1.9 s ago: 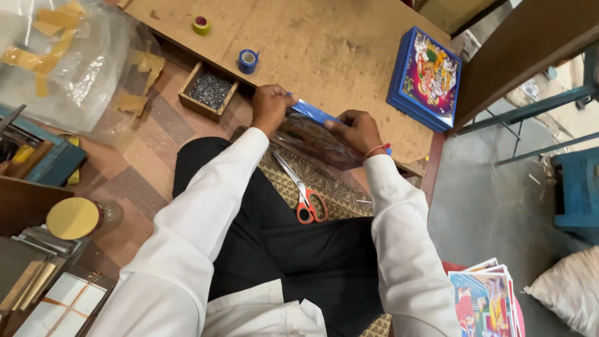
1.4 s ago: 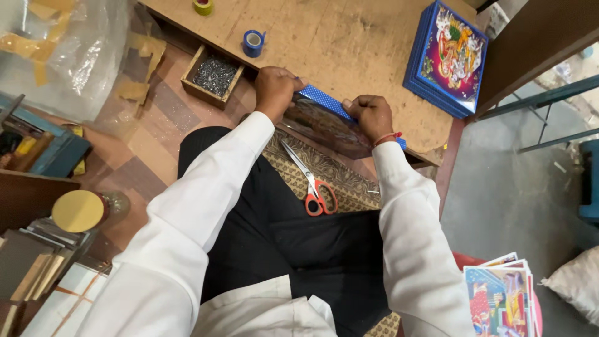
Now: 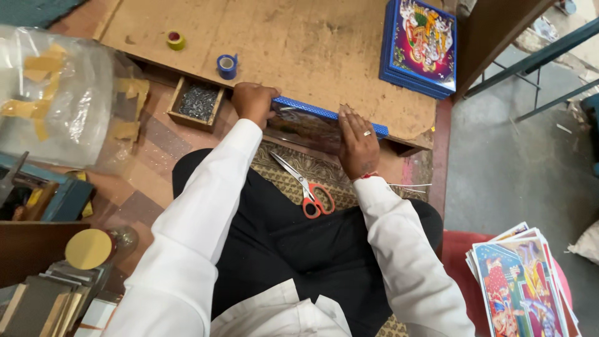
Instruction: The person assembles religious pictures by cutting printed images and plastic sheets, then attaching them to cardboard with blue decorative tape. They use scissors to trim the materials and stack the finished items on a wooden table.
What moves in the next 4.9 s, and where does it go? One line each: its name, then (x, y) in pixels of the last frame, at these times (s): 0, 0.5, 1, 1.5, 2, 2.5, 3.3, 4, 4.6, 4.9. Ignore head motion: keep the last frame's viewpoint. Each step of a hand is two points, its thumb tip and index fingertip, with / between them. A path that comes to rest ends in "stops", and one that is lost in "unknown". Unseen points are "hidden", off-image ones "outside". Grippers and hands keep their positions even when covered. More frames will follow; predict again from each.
blue-edged Radha Krishna picture board: (316, 125) (329, 129) (327, 127) (326, 120) (338, 110) (338, 133) (335, 111) (332, 108) (367, 89) (430, 30)
left hand: (279, 90)/(272, 97) (307, 104)/(308, 102) (296, 106)/(291, 99) (287, 80)/(279, 79) (305, 46)/(305, 44) (328, 51)/(326, 61) (295, 40)/(298, 53) (288, 33)/(288, 43) (350, 142)/(376, 114) (380, 55)/(383, 42)
right hand: (345, 129)/(342, 111) (342, 131)/(343, 122) (382, 136)/(385, 129) (386, 113)/(388, 115) (422, 109)/(420, 109) (427, 125)/(415, 124) (402, 126)/(409, 120) (397, 132)/(386, 134) (428, 124)/(416, 118) (486, 106)/(474, 93)

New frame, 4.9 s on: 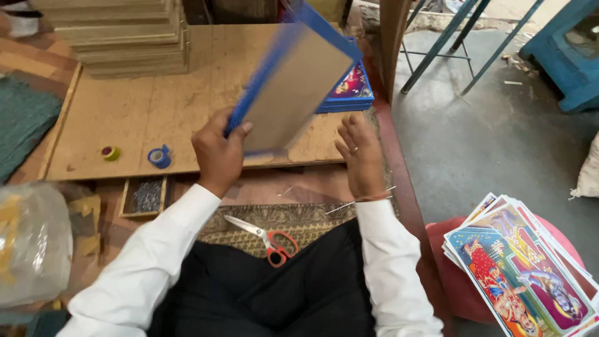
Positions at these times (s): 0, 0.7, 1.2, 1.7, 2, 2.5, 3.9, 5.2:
blue-edged Radha Krishna picture board: (290, 82) (333, 40) (328, 51) (327, 51) (315, 69) stops
left hand: (239, 127)/(236, 116) (306, 47)/(303, 36) (311, 87)/(307, 78) (311, 88)/(305, 76) (292, 171)/(292, 160) (246, 229)/(243, 219) unknown
right hand: (359, 129)/(352, 118) (359, 64)/(363, 56) (358, 89)/(364, 77) (359, 91)/(364, 78) (349, 138)/(351, 131) (419, 271)/(425, 268) (244, 184)/(249, 181) (257, 161)/(257, 160)

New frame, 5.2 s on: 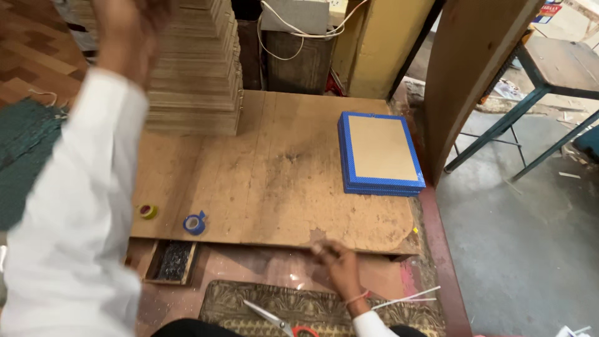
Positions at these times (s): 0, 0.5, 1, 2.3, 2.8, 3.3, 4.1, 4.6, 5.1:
plain cardboard sheet: hidden (268, 219) (290, 214) (265, 203) stops
Shiva and Parvati print: outside outside outside outside outside outside (564, 277) (412, 176) (295, 207)
left hand: outside (263, 157)/(260, 153) (274, 283)/(249, 245) (274, 330)/(266, 302) (273, 328)/(266, 308) outside outside (370, 187)/(369, 189) (282, 265)/(279, 262)
right hand: (316, 248)/(315, 245) (344, 253)/(345, 235) (331, 258)/(331, 259) outside outside outside outside outside (325, 287)/(330, 255)

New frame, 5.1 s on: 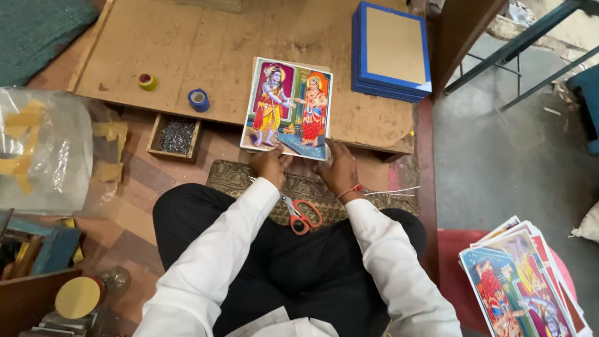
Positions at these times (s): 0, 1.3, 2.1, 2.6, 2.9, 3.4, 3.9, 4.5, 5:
Shiva and Parvati print: (289, 108) (288, 106) (279, 105) (269, 109) (267, 107) (276, 117) (278, 122) stops
orange-handled scissors: (289, 204) (289, 204) (289, 204) (283, 203) (286, 205) (302, 206) (306, 201) stops
left hand: (281, 143)/(278, 141) (257, 152)/(255, 140) (245, 144)/(235, 132) (284, 149)/(288, 152) (289, 153)/(290, 156) (300, 161)/(301, 159) (302, 167)/(303, 163) stops
right hand: (318, 166)/(326, 138) (318, 160)/(326, 144) (311, 155)/(317, 147) (295, 211)/(297, 206) (293, 218)/(301, 208) (312, 216)/(295, 217) (310, 210)/(303, 212) (306, 210)/(301, 208) (301, 213)/(300, 208)

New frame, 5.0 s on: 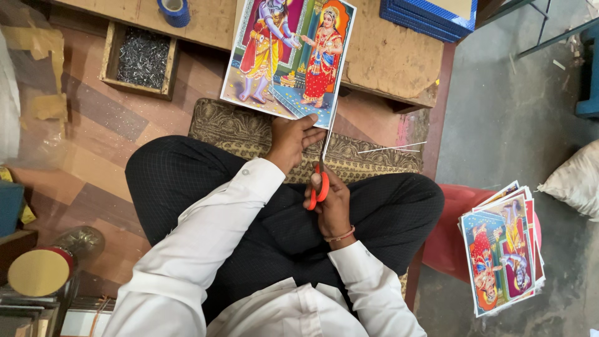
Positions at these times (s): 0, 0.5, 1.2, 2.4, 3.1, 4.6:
Shiva and Parvati print: (289, 54) (301, 61) (306, 68) (304, 74) (301, 80) (298, 88)
orange-handled scissors: (321, 163) (326, 162) (331, 163) (330, 165) (334, 164) (345, 140)
left hand: (314, 116)/(314, 111) (319, 124)/(318, 119) (322, 134)/(323, 127) (321, 142)/(319, 134) (319, 151)/(317, 146) (315, 157)/(309, 147)
right hand: (316, 175)/(311, 166) (323, 174)/(315, 167) (328, 170)/(320, 172) (331, 160)/(324, 167) (334, 154)/(327, 163) (343, 127)/(334, 135)

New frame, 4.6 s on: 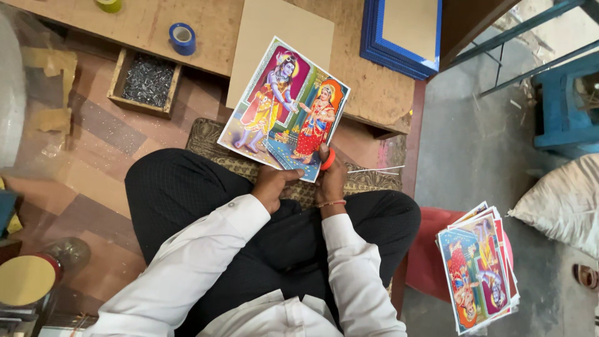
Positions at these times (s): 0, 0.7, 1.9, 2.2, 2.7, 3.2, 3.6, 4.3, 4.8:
Shiva and Parvati print: (286, 110) (285, 112) (265, 84) (270, 68) (276, 65) (284, 61) stops
orange-handled scissors: (328, 156) (335, 153) (356, 157) (350, 149) (358, 145) stops
left hand: (301, 173)/(296, 164) (294, 175)/(291, 169) (290, 143)/(287, 146) (303, 157)/(297, 154) (237, 121)/(242, 92) (236, 105)/(242, 93) (242, 109)/(237, 93) (244, 108)/(232, 94) (244, 111)/(233, 96)
right hand: (326, 145)/(318, 153) (326, 140)/(316, 147) (347, 144)/(342, 151) (336, 140)/(338, 153) (302, 135)/(311, 116) (309, 129)/(315, 120) (308, 127)/(320, 114) stops

